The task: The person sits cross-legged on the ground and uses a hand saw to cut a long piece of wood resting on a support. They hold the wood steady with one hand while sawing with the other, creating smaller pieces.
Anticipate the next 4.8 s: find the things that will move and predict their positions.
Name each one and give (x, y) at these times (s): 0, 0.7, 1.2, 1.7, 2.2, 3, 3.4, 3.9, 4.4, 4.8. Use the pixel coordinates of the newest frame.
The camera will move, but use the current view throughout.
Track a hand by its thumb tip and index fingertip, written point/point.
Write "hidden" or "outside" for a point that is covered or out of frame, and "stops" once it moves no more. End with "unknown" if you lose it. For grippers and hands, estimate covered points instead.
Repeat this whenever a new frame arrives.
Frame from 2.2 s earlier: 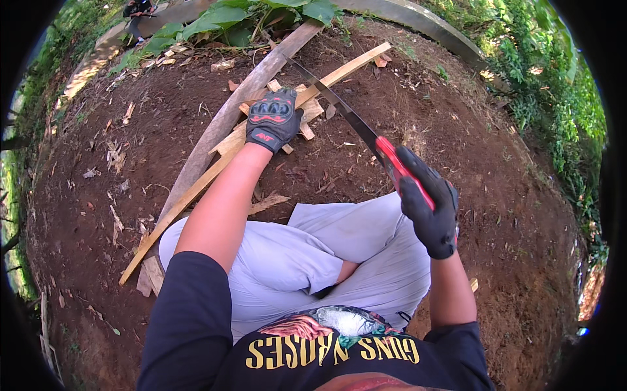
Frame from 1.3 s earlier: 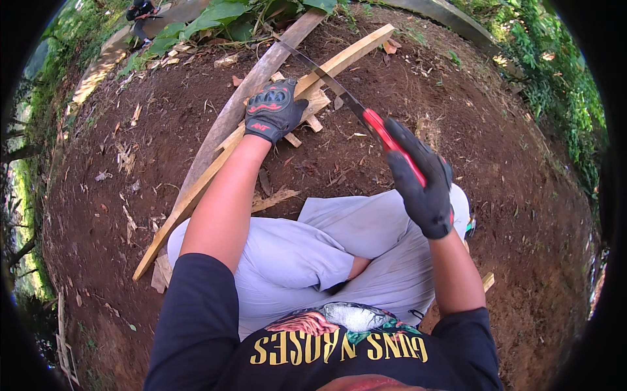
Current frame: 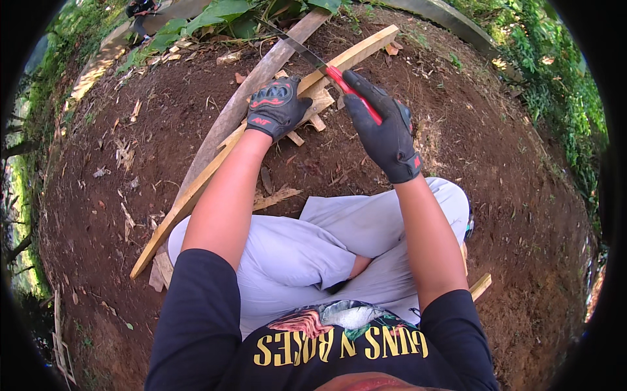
hand saw with red handle: (319, 64) (340, 83) (398, 135) (336, 80) (350, 93) (342, 87) (418, 159) (374, 121) (412, 147) (350, 89)
long pale wooden plank: (243, 133) (247, 145) (246, 146) (249, 150) (251, 150) (250, 153) (252, 151) (248, 151) (254, 146) (255, 145)
left hand: (305, 101)/(292, 90) (312, 104)/(299, 95) (310, 102)/(298, 93) (311, 106)/(304, 96) (309, 104)/(309, 85) (311, 107)/(310, 91) (310, 108)/(309, 92) (308, 108)/(309, 93) (313, 106)/(313, 88) (315, 108)/(316, 89)
right hand: (349, 103)/(350, 78) (382, 109)/(380, 85) (458, 184)/(453, 149) (377, 109)/(377, 88) (386, 142)/(391, 110) (387, 118)/(388, 96) (459, 212)/(464, 178) (421, 162)/(422, 135) (453, 204)/(456, 173) (394, 130)/(396, 105)

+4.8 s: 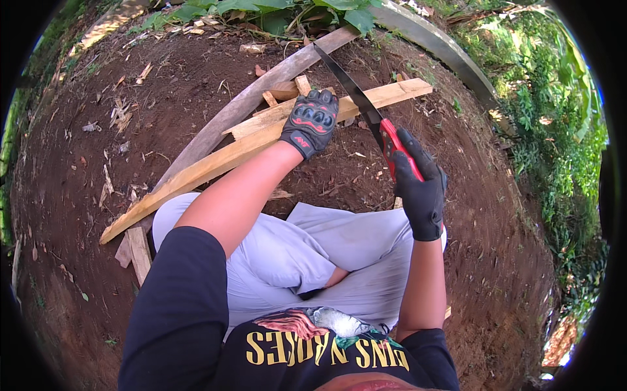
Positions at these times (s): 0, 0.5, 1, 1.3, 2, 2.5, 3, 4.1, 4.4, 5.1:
hand saw with red handle: (370, 112) (421, 196) (354, 88) (397, 138) (378, 85) (364, 92) (369, 120) (385, 155) (380, 149) (383, 162)
long pale wooden plank: (260, 140) (257, 140) (258, 141) (255, 135) (251, 118) (254, 124) (249, 127) (247, 129) (248, 128) (252, 123)
left hand: (326, 119)/(332, 102) (325, 117)/(331, 100) (326, 119)/(333, 102) (333, 117)/(327, 100) (321, 99)/(305, 80) (325, 119)/(306, 96) (327, 119)/(311, 94) (328, 117)/(313, 94) (328, 119)/(312, 95) (325, 117)/(311, 88)
right hand: (401, 158)/(406, 137) (446, 253)/(450, 227) (380, 125)/(386, 108) (430, 189)/(437, 163) (394, 138)/(405, 114) (378, 132)/(384, 112) (390, 174)/(396, 150) (409, 211)/(416, 186) (402, 198)/(409, 174) (397, 227)/(407, 197)

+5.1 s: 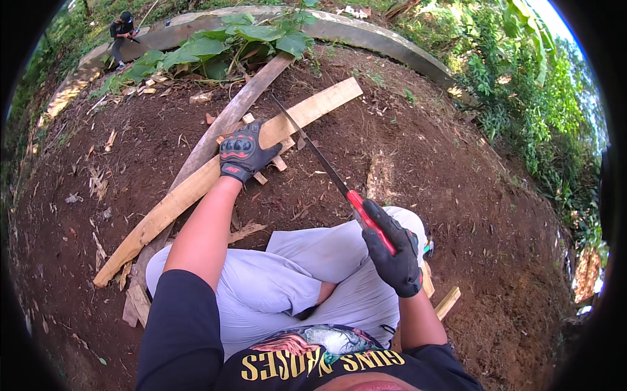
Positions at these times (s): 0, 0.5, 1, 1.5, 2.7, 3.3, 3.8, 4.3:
hand saw with red handle: (335, 177) (286, 109) (330, 163) (297, 122) (286, 106) (301, 128) (319, 149) (296, 121)
right hand: (365, 233)/(367, 203) (312, 139)/(313, 118) (362, 205)/(364, 181) (326, 155)/(327, 134) (314, 133)/(315, 114) (331, 160)/(332, 138) (353, 187)/(354, 165) (326, 153)/(326, 133)

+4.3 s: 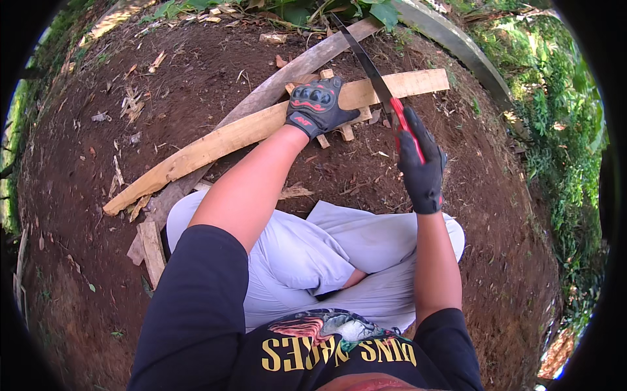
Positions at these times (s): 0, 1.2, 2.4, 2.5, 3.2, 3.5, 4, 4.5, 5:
hand saw with red handle: (382, 92) (369, 66) (395, 120) (394, 117) (404, 108) (408, 112) (411, 112) (401, 111) (399, 119)
long pale wooden plank: (270, 121) (273, 122) (274, 118) (275, 117) (281, 109) (285, 107) (285, 104) (275, 111) (272, 116)
left hand: (355, 113)/(337, 89) (357, 115)/(339, 96) (356, 116)/(338, 90) (354, 114)/(336, 85) (348, 113)/(329, 77) (348, 111)/(328, 76) (345, 112)/(327, 75) (345, 112)/(333, 80) (344, 107)/(336, 88)
right hand: (405, 136)/(409, 115) (388, 109)/(393, 89) (406, 174)/(419, 146) (404, 171)/(418, 141) (408, 159)/(423, 132) (413, 159)/(423, 133) (417, 153)/(426, 131) (415, 161)/(425, 135) (421, 170)/(430, 146)

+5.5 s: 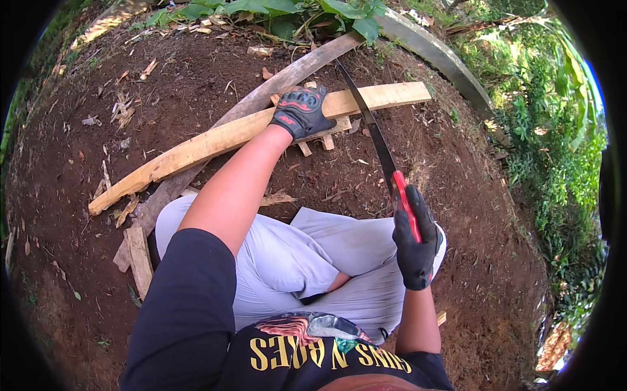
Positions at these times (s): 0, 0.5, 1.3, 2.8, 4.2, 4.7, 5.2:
hand saw with red handle: (386, 159) (359, 86) (360, 92) (367, 104) (368, 103) (404, 188) (365, 97)
left hand: (332, 123)/(320, 98) (334, 122)/(324, 99) (331, 119)/(322, 98) (329, 122)/(329, 107) stops
right hand: (400, 209)/(408, 186) (378, 125)/(384, 108) (376, 131)/(384, 110) (390, 142)/(397, 122) (389, 141)/(396, 123) (421, 238)/(432, 211) (384, 140)/(392, 119)

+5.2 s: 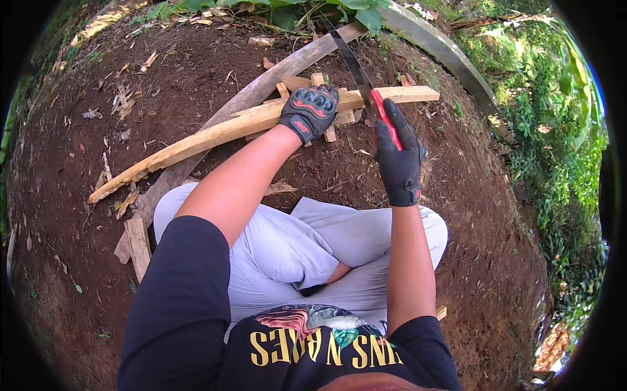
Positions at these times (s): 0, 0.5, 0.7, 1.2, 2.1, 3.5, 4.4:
hand saw with red handle: (364, 86) (392, 159) (365, 82) (402, 183) (414, 185) (382, 118) (391, 143)
right hand: (384, 129)/(392, 108) (409, 208)/(418, 184) (388, 120)/(394, 104) (420, 238)/(430, 211) (442, 238)/(446, 211) (408, 158)/(412, 138) (416, 185)/(422, 163)

